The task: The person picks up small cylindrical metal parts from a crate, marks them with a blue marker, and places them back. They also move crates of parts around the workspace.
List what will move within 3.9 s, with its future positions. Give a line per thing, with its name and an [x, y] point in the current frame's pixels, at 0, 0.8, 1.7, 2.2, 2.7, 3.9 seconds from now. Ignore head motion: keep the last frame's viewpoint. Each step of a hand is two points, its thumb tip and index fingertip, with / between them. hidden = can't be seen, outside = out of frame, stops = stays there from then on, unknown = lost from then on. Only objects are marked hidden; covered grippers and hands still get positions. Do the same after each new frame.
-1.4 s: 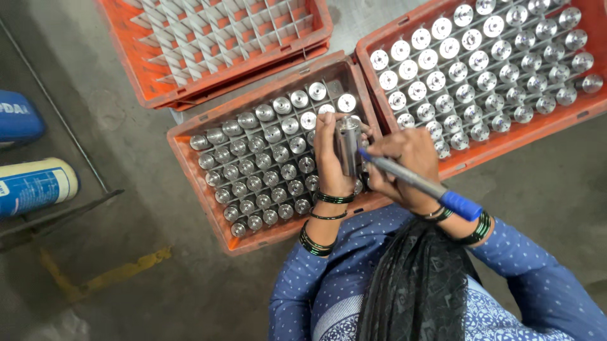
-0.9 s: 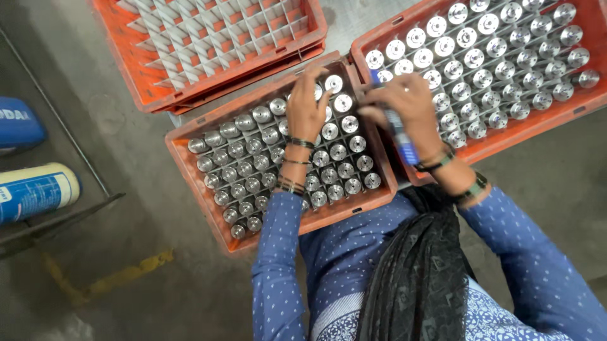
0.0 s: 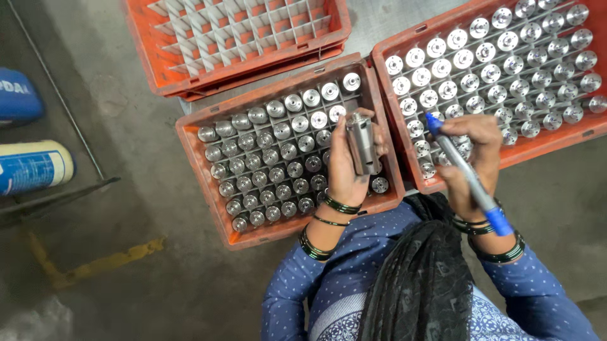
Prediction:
blue and grey marker: [469, 174] [434, 190] [427, 185] [455, 151] [421, 163] [412, 194]
cylindrical metal part: [361, 144] [358, 147] [356, 143] [355, 105] stops
cylindrical metal part: [338, 114] [338, 114] [338, 114] [338, 114] [326, 108] [345, 148]
left hand: [338, 119]/[369, 117] [354, 129]/[349, 122] [339, 114]/[352, 116] [352, 113]/[343, 95] [334, 110]/[317, 95] [327, 118]/[345, 117]
right hand: [430, 166]/[448, 131] [384, 163]/[391, 156] [384, 163]/[388, 154] [407, 134]/[418, 122] [390, 145]/[400, 128] [373, 166]/[374, 158]

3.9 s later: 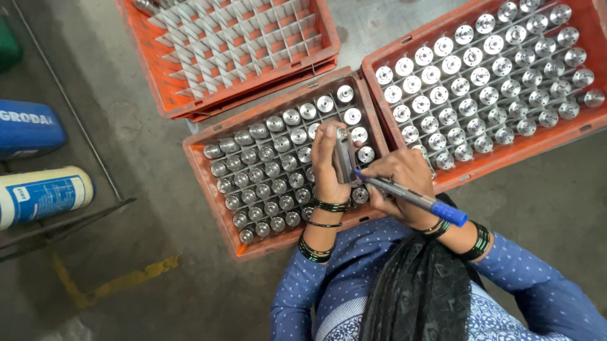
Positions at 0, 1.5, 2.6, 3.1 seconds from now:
blue and grey marker: [410, 197] [361, 150] [362, 226] [367, 241]
cylindrical metal part: [343, 156] [326, 128] stops
cylindrical metal part: [314, 131] [316, 136] [295, 195] [314, 193]
left hand: [324, 130]/[342, 127] [291, 146]/[315, 139] [267, 168]/[295, 166] [291, 168]/[306, 167]
right hand: [370, 172]/[370, 164] [321, 152]/[346, 134] [317, 214]/[319, 203] [327, 218]/[321, 213]

